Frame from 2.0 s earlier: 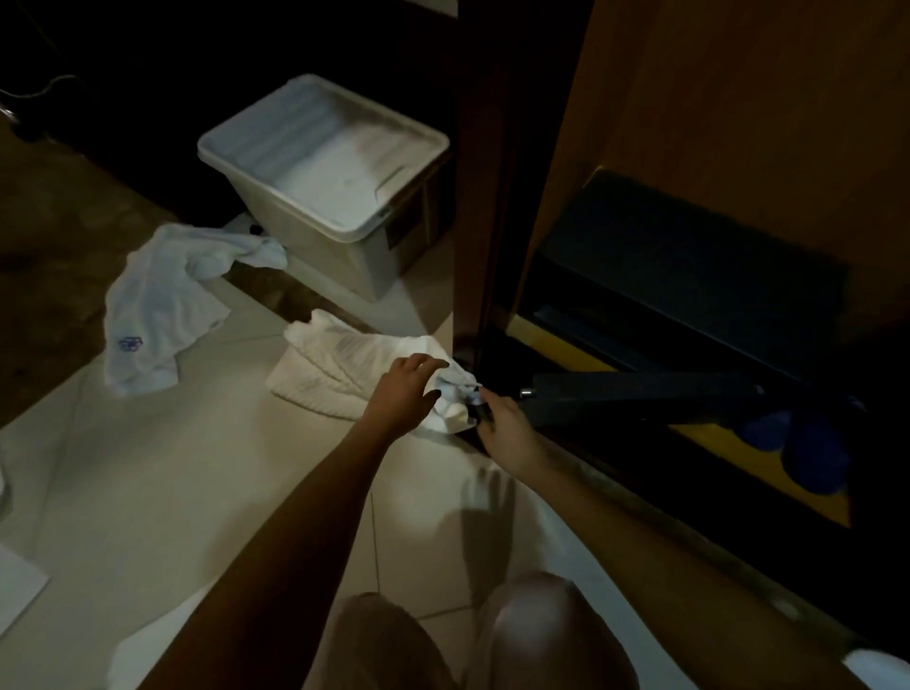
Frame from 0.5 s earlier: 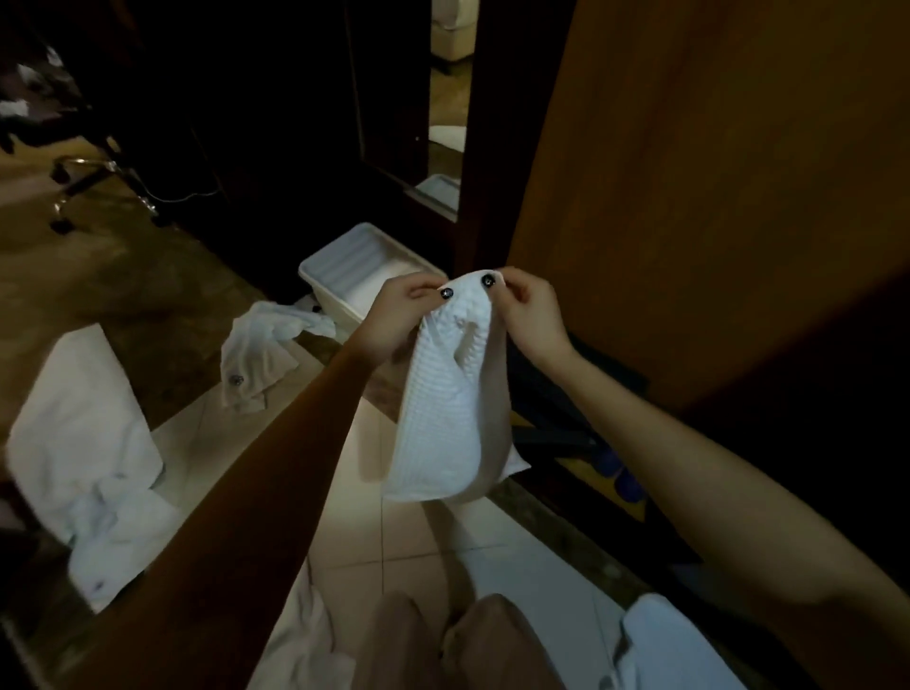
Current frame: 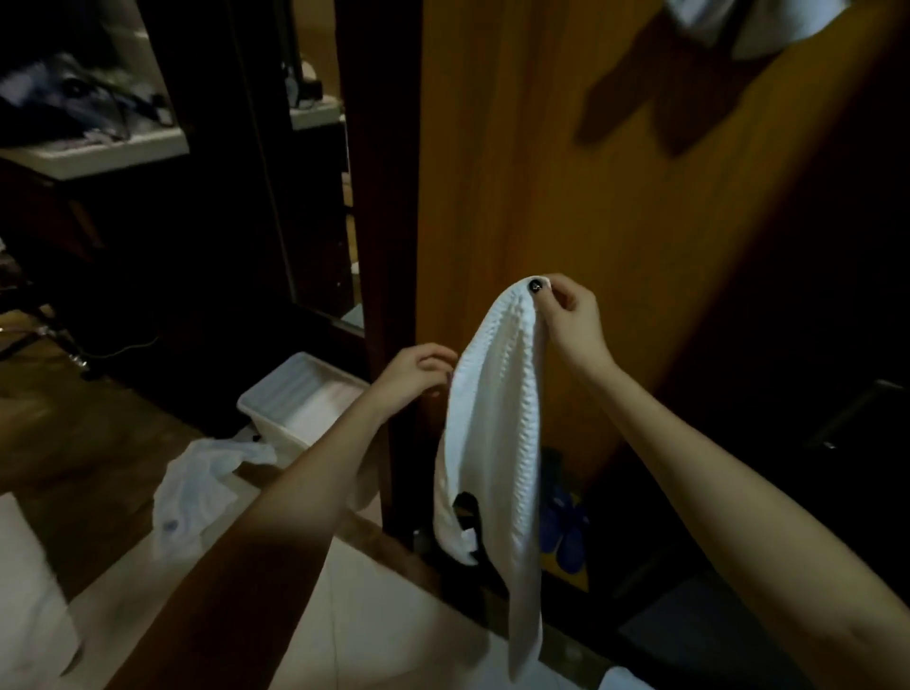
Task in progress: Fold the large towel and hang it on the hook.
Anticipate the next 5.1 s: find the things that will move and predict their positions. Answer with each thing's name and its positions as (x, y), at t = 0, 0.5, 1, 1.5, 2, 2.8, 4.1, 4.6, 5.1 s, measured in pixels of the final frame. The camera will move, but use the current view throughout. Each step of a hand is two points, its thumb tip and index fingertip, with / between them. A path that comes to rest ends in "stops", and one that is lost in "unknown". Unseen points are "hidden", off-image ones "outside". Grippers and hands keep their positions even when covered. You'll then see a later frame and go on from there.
white waffle-textured towel: (498, 441) (618, 389) (717, 406) (848, 456) (801, 441) (704, 420) (725, 412) (689, 429) (679, 416)
left hand: (447, 378)/(456, 364) (613, 295)/(617, 235) (777, 270)/(796, 230) (706, 393)/(720, 364) (673, 357)/(691, 357) (776, 320)/(777, 288) (733, 312)/(727, 303) (735, 314)/(737, 303) (720, 314)/(732, 298)
right hand: (535, 282)/(517, 287) (702, 205)/(686, 207) (874, 193)/(847, 196) outside outside (782, 338)/(781, 308) (818, 311)/(811, 315) (788, 328)/(782, 327) (772, 324)/(766, 325)

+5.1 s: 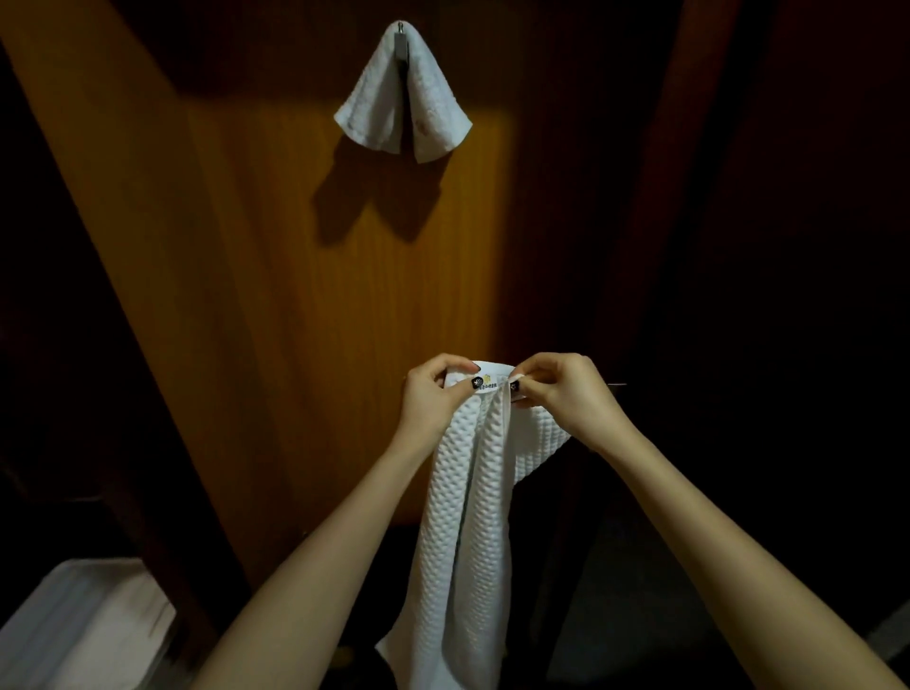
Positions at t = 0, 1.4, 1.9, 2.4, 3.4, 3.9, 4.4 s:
white waffle-textured towel: (466, 512) (458, 488) (481, 485) (520, 489) (466, 486) (472, 449) (475, 438)
left hand: (478, 381)/(478, 367) (419, 335)/(420, 326) (383, 337)/(385, 331) (417, 339)/(424, 330) (443, 338)/(466, 334) (459, 298)/(459, 276) (457, 289)/(467, 276)
right hand: (515, 380)/(509, 385) (555, 430)/(567, 428) (554, 344)/(571, 355) (594, 325)/(610, 326) (528, 397)/(523, 391) (482, 304)/(491, 304) (469, 294)/(477, 296)

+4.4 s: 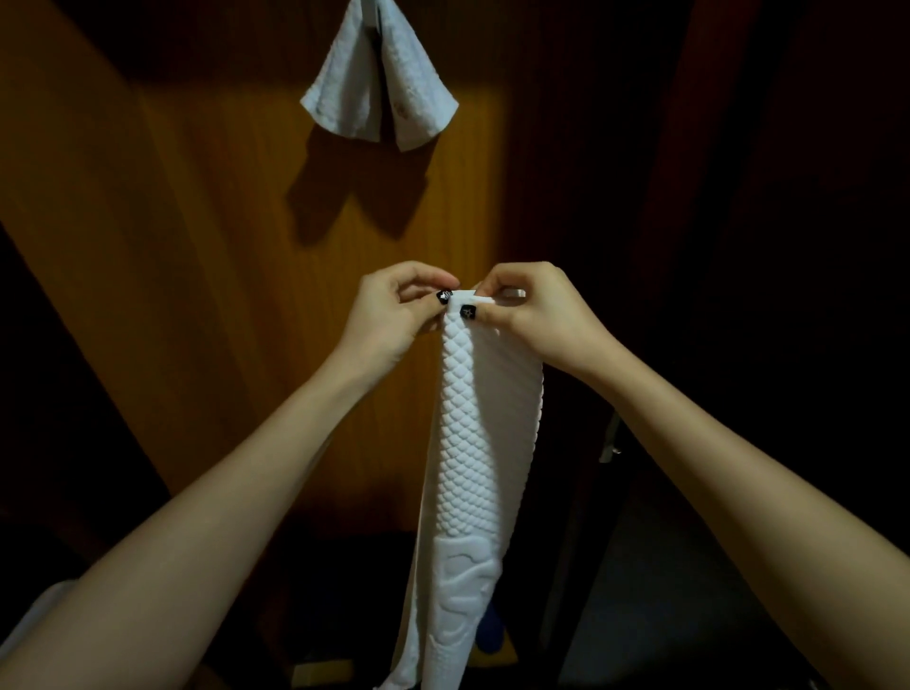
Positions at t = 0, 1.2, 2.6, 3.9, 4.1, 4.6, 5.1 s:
white waffle-textured towel: (475, 477) (474, 489) (533, 384) (511, 409) (530, 415) (553, 411) (532, 403)
left hand: (447, 300)/(458, 286) (411, 284)/(426, 277) (508, 127)/(520, 82) (472, 366)/(461, 357) (494, 355)/(491, 347) (532, 357)/(525, 336) (498, 376)/(512, 360)
right hand: (461, 306)/(471, 308) (498, 289)/(528, 289) (567, 322)/(557, 267) (565, 236)/(559, 180) (584, 210)/(580, 145) (617, 208)/(621, 149) (584, 224)/(584, 169)

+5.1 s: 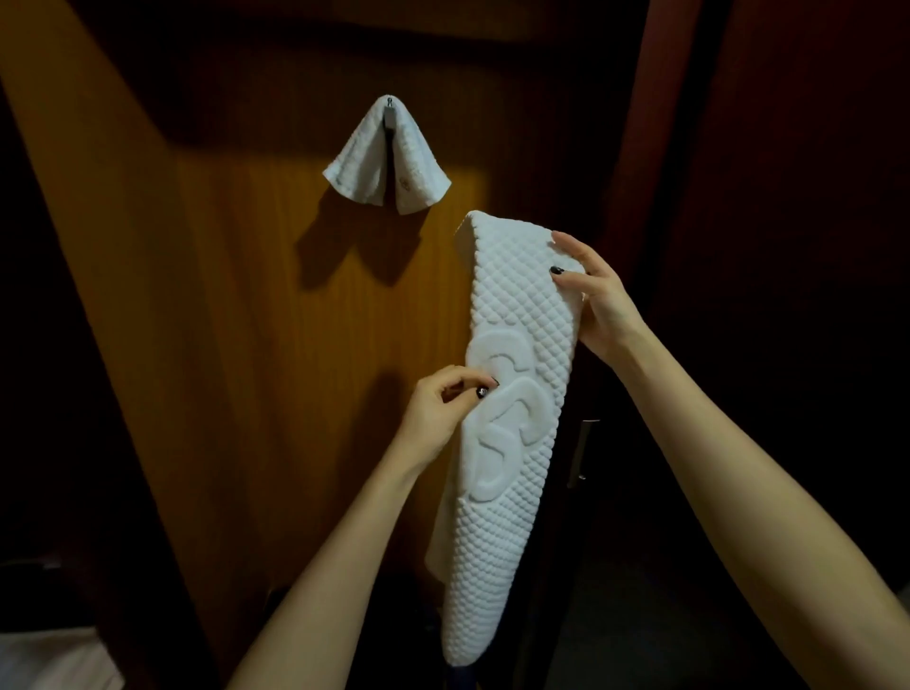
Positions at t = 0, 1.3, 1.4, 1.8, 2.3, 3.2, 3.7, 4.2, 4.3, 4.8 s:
white waffle-textured towel: (509, 415) (566, 386) (574, 384) (577, 386) (548, 391) (444, 354) (373, 223) (359, 92) (358, 72) (356, 96)
left hand: (482, 395)/(494, 380) (539, 438)/(527, 390) (549, 439)/(533, 386) (544, 434)/(540, 397) (502, 438)/(521, 431) (399, 411)/(391, 395) (317, 242)/(312, 212) (302, 72)/(287, 64) (301, 42)/(287, 39) (307, 72)/(309, 72)
right hand: (549, 278)/(548, 239) (614, 231)/(617, 189) (619, 224)/(622, 181) (642, 232)/(645, 195) (610, 235)/(617, 193) (566, 236)/(572, 191) (539, 174)/(576, 124) (507, 76)/(537, 53) (501, 61)/(531, 42) (472, 91)/(479, 78)

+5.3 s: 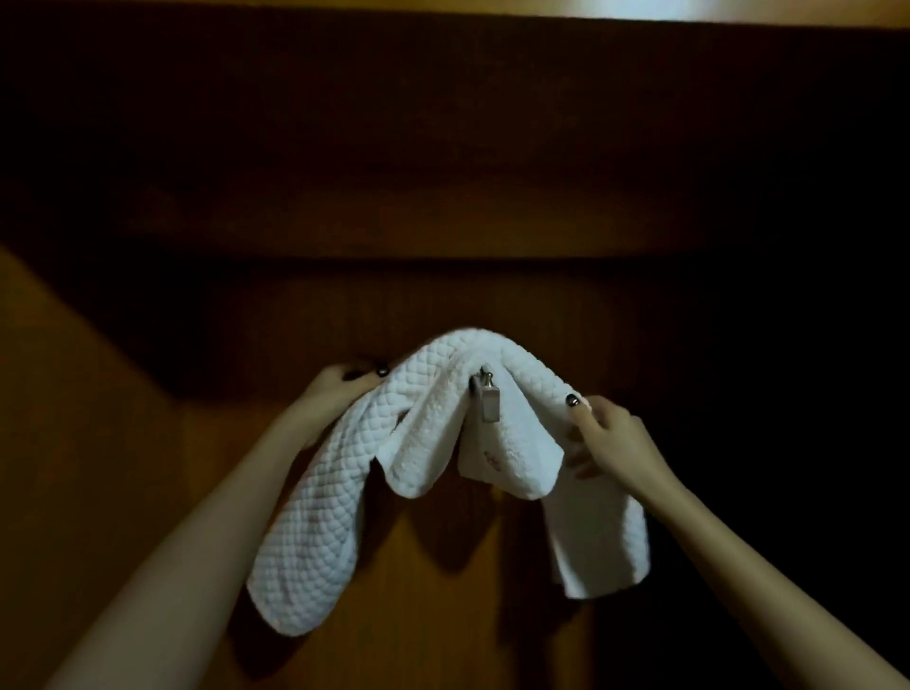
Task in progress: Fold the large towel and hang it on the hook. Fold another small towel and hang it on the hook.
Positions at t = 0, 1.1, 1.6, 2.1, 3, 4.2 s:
white waffle-textured towel: (419, 377) (408, 515) (438, 543) (431, 525) (448, 524) outside
left hand: (388, 375)/(384, 378) (387, 380)/(406, 362) (396, 463)/(391, 418) (399, 570)/(415, 533) (430, 624)/(447, 556) unknown
right hand: (570, 396)/(567, 416) (533, 379)/(506, 344) (550, 457)/(535, 428) (526, 582)/(513, 522) (499, 625)/(472, 551) unknown

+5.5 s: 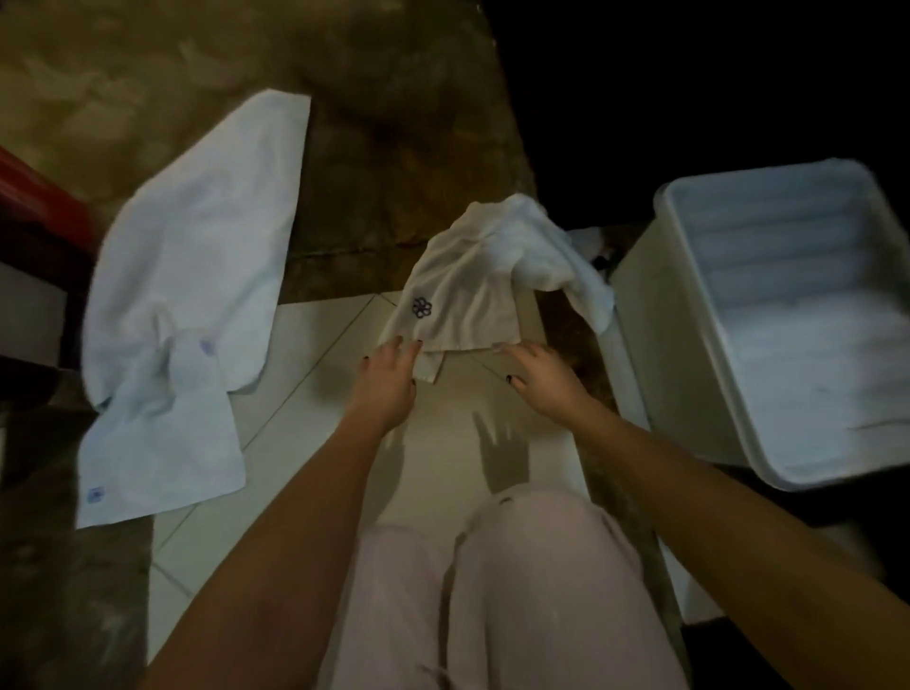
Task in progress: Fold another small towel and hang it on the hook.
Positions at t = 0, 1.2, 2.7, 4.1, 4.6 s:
white towel with blue flower logo: (486, 277) (487, 251) hidden hidden hidden
left hand: (411, 379)/(414, 337) (380, 205)/(384, 184) unknown
right hand: (511, 377)/(500, 343) (643, 228)/(632, 221) unknown

